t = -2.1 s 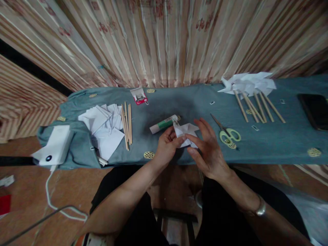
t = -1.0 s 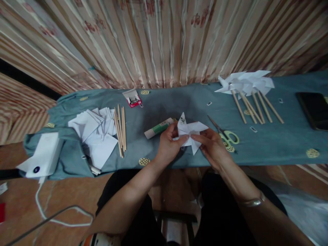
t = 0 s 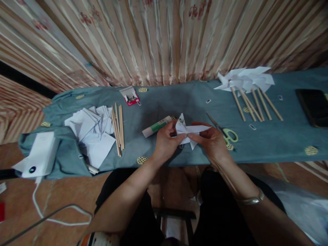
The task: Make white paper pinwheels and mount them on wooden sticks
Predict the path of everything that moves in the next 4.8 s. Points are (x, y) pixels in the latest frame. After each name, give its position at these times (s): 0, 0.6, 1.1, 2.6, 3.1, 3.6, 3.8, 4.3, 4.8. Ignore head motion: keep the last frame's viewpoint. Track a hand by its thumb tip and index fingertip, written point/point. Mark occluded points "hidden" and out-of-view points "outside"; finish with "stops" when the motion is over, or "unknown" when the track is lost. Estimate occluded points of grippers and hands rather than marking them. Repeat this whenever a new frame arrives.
white paper pinwheel: (187, 134) (184, 128) (178, 126) (143, 118) (137, 116) (130, 113) (130, 113) (130, 116) (131, 116)
left hand: (188, 135)/(185, 123) (184, 131)/(179, 123) (178, 129)/(173, 120) (141, 118)/(143, 112) (136, 118)/(134, 111) (128, 115)/(129, 110) (127, 115)/(128, 110) (129, 118)/(128, 114) (129, 118)/(130, 111)
right hand: (187, 134)/(192, 125) (190, 129)/(192, 121) (191, 123)/(190, 119) (145, 108)/(146, 109) (129, 99)/(128, 97) (124, 100)/(125, 95) (123, 101)/(121, 93) (121, 98)/(119, 90) unknown

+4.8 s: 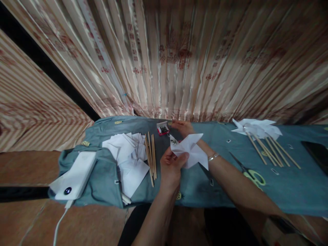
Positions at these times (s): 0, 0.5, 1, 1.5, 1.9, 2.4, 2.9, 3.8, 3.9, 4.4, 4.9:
white paper pinwheel: (189, 151) (208, 153) (214, 155) (216, 157) (217, 158) (225, 161) (234, 165) (234, 165) stops
metal thumbtack: hidden hidden hidden hidden hidden (247, 167) (237, 171) stops
left hand: (191, 154)/(185, 147) (211, 157)/(204, 150) (217, 158)/(208, 148) (220, 160)/(212, 152) (220, 161)/(212, 153) (228, 164)/(219, 158) (240, 171)/(230, 162) (241, 172)/(234, 164) (241, 172)/(234, 164) (240, 172)/(235, 164) (243, 172)/(234, 161)

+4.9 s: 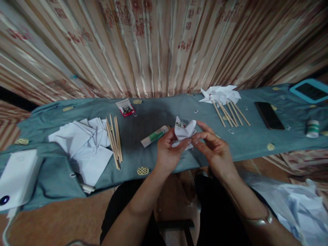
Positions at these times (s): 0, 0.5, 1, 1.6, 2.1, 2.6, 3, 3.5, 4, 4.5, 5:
white paper pinwheel: (186, 134) (188, 137) (190, 138) (191, 139) (191, 140) (191, 139) (190, 140) (186, 140) (189, 140) (192, 141) (197, 141)
metal thumbtack: (192, 139) (191, 139) (191, 141) (192, 141) (191, 142) (192, 141) (190, 143) (187, 142) (190, 140) (193, 141) (198, 142)
wooden stick: hidden hidden hidden hidden hidden hidden hidden hidden hidden (115, 140) (122, 134)
left hand: (193, 139)/(188, 130) (194, 141)/(187, 133) (194, 143)/(189, 140) (193, 142)/(189, 142) (194, 142)/(189, 143) (195, 143)/(190, 141) (194, 143)/(189, 141) (188, 143)/(186, 142) (138, 128)/(138, 123) (119, 135)/(116, 127) (125, 133)/(125, 128)
right hand: (192, 140)/(193, 140) (192, 141)/(190, 131) (192, 143)/(193, 142) (193, 143)/(193, 142) (192, 143)/(192, 142) (193, 142)/(192, 140) (190, 143)/(190, 141) (186, 145)/(187, 141) (190, 141)/(192, 141) (194, 143)/(197, 142) (199, 144)/(199, 144)

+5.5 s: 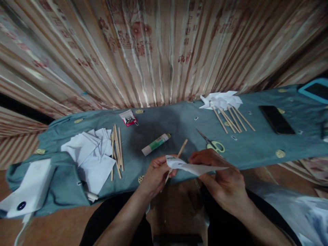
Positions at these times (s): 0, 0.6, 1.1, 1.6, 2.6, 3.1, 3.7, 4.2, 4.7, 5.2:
white paper pinwheel: (192, 167) (195, 167) (195, 168) (198, 168) (190, 149) (189, 149) (189, 152) (186, 163) (186, 165) (187, 166)
wooden stick: (174, 165) (182, 167) (181, 168) (183, 170) hidden hidden (182, 189) (190, 202) (194, 206) (196, 206)
left hand: (178, 162)/(179, 161) (181, 165)/(181, 175) (184, 169)/(182, 170) (185, 167)/(181, 178) (182, 165)/(182, 170) (181, 165)/(182, 169) (192, 172)/(190, 174) (197, 186)/(196, 187) (199, 188)/(197, 191) (200, 188)/(198, 193)
right hand: (197, 168)/(190, 166) (204, 166)/(196, 161) (204, 167)/(195, 162) (207, 167)/(198, 161) (191, 150)/(191, 150) (189, 150)/(187, 148) (189, 155)/(188, 153) (186, 163)/(190, 164) (188, 165)/(192, 164) (188, 167)/(193, 164)

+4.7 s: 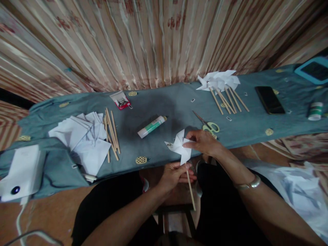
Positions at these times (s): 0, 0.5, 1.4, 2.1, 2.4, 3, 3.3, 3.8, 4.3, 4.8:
white paper pinwheel: (181, 146) (182, 146) (183, 147) (185, 142) (180, 121) (172, 102) (176, 98) (195, 107) (193, 106) (191, 105)
metal thumbtack: hidden hidden hidden (185, 142) (180, 121) (172, 102) (176, 98) (196, 107) (193, 106) (192, 105)
wooden stick: (189, 179) (190, 180) (190, 178) (191, 176) (187, 157) (182, 136) (184, 131) (191, 139) (189, 136) (188, 134)
left hand: (194, 163)/(192, 167) (194, 164)/(192, 168) (194, 164)/(191, 168) (197, 162)/(195, 164) (193, 143)/(190, 145) (185, 122)/(185, 125) (189, 126)/(185, 123) (198, 135)/(192, 132) (194, 134)/(190, 131) (192, 134)/(189, 130)
right hand: (184, 145)/(187, 144) (183, 147)/(188, 144) (183, 146)/(189, 144) (185, 139)/(187, 139) (198, 121)/(195, 123) (180, 152)/(184, 158) (181, 147)/(184, 155) (216, 110)/(214, 110) (208, 115)/(207, 118) (198, 124)/(200, 129)

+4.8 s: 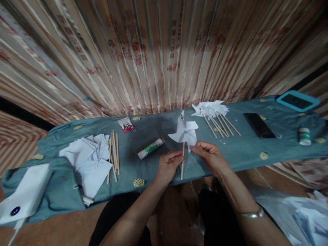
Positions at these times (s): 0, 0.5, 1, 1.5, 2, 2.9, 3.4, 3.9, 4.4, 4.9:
white paper pinwheel: (184, 132) (187, 132) (191, 136) (188, 134) stops
metal thumbtack: (185, 132) (188, 133) (192, 136) (188, 134) stops
wooden stick: (183, 157) (184, 158) (186, 163) (184, 160) stops
right hand: (190, 148)/(193, 153) (185, 148)/(189, 156) (203, 136)/(204, 135) (200, 140)/(203, 141) (194, 144)/(197, 146) (200, 140)/(201, 144) (200, 140)/(199, 141) (198, 142)/(199, 144) (197, 145)/(196, 147) (193, 148)/(192, 150)

